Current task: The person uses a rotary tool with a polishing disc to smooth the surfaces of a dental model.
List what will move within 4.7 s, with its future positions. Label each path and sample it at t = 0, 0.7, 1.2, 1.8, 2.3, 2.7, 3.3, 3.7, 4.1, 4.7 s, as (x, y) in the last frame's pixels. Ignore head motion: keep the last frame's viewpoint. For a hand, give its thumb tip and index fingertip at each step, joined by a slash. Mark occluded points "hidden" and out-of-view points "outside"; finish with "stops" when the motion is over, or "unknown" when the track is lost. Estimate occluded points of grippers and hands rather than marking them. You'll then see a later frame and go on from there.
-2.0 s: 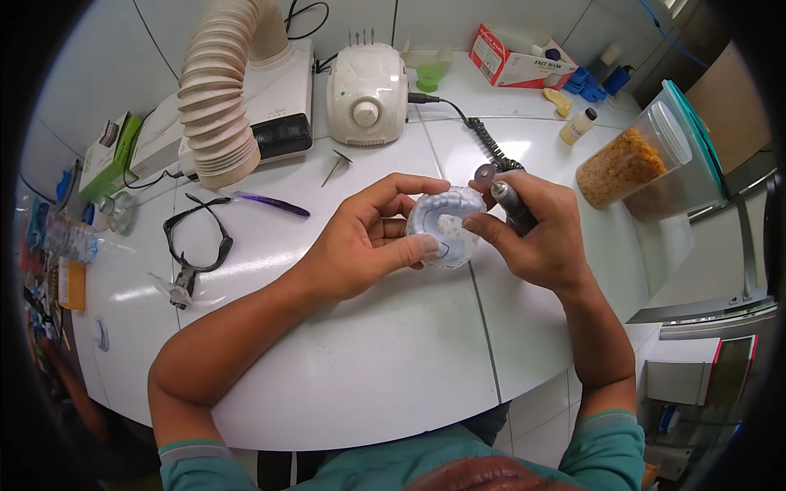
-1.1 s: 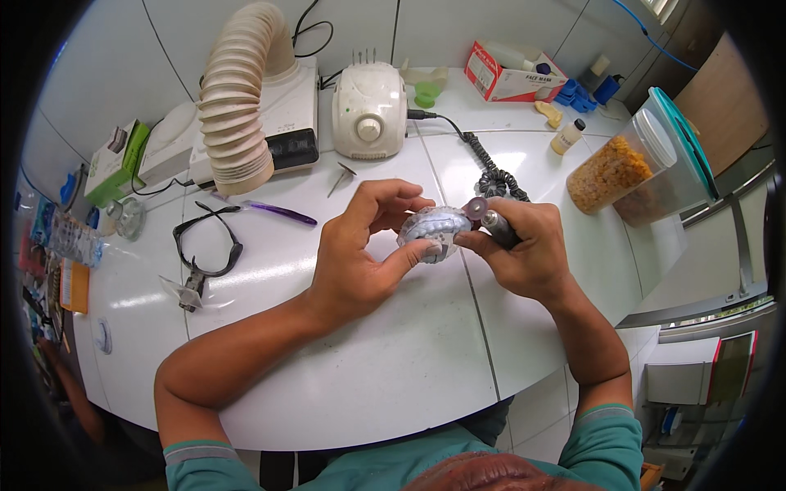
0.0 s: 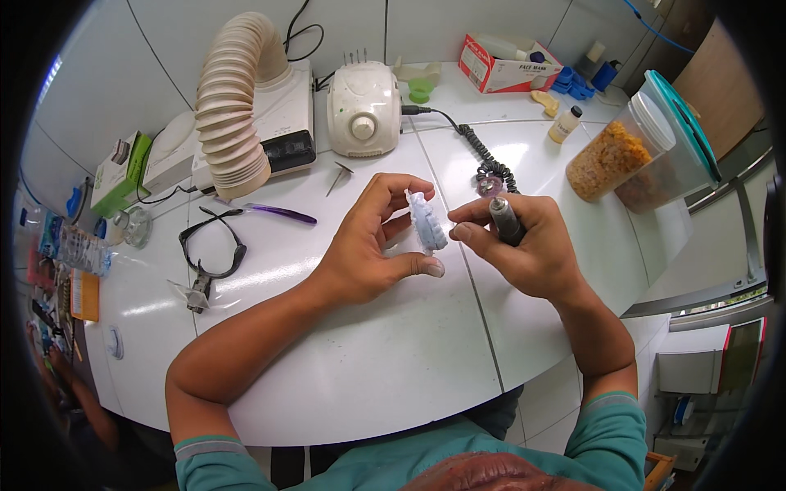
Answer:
rotary handpiece with polishing disc: (505, 218) (486, 231) (477, 238) (474, 238) (477, 235) (491, 222) (499, 208) (493, 214) (490, 220) (490, 221)
left hand: (439, 274)/(427, 180) (445, 272)/(423, 198) (440, 271)/(421, 190) (442, 271)/(426, 191) (439, 271)/(428, 187) (435, 265)/(418, 181) (432, 272)/(426, 193) (438, 279)/(435, 188) (434, 284)/(431, 179) (432, 267)/(415, 172)
right hand: (461, 228)/(459, 218) (450, 240)/(452, 232) (450, 252)/(450, 237) (449, 254)/(451, 236) (445, 247)/(447, 231) (455, 225)/(454, 213) (457, 219)/(454, 206) (457, 221)/(449, 212) (455, 225)/(449, 217) (454, 224)/(449, 208)

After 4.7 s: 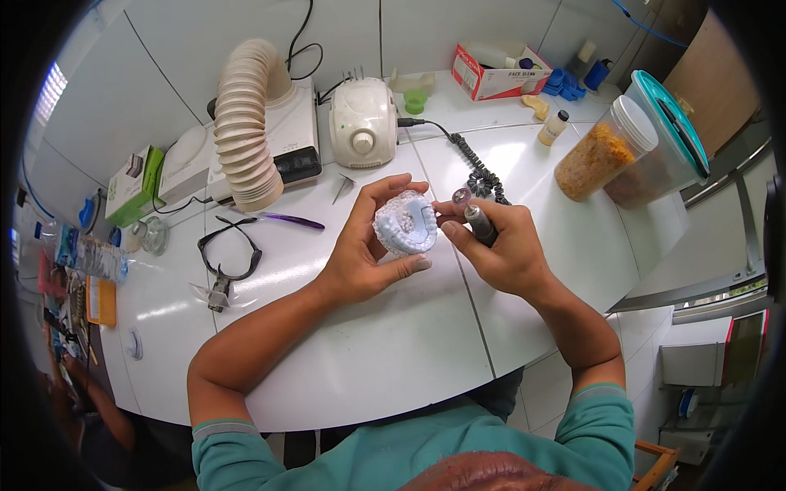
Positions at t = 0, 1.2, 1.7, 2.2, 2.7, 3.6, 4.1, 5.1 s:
light blue dental model: (407, 225) (403, 199) (408, 217) (411, 223) (412, 223) (412, 224) (412, 220) (404, 205)
rotary handpiece with polishing disc: (479, 223) (488, 211) (465, 218) (463, 228) (461, 230) (462, 231) (469, 221) (492, 209)
left hand: (427, 267)/(411, 183) (380, 215)/(390, 173) (387, 220)/(411, 185) (396, 230)/(413, 186) (397, 231)/(414, 186) (397, 232)/(414, 187) (396, 230)/(411, 185) (402, 226)/(396, 174)
right hand: (446, 227)/(442, 213) (464, 220)/(474, 206) (453, 236)/(448, 207) (458, 242)/(440, 214) (458, 243)/(439, 215) (459, 245)/(440, 215) (460, 236)/(444, 202) (471, 226)/(483, 205)

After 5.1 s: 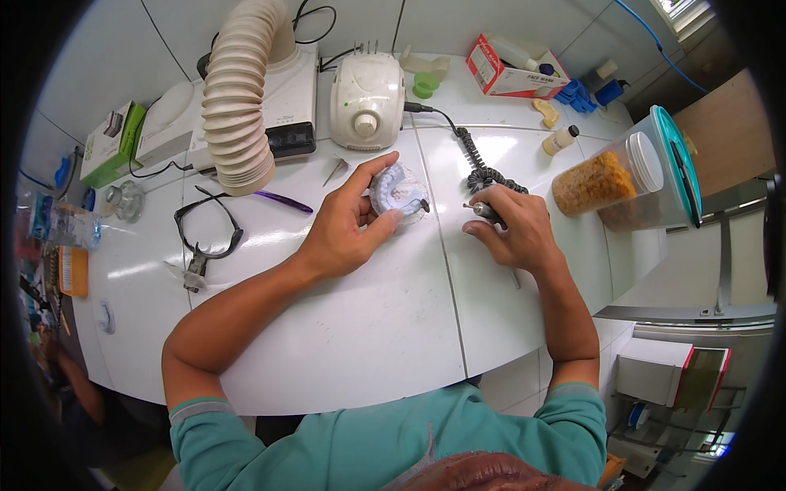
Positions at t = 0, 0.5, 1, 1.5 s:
rotary handpiece with polishing disc: (488, 212) (496, 200) (465, 207) (460, 207)
left hand: (395, 217)/(395, 160) (404, 204)/(398, 159) stops
right hand: (464, 226)/(479, 207) (468, 204)/(479, 191) (439, 219)/(437, 190) (436, 217)/(435, 196)

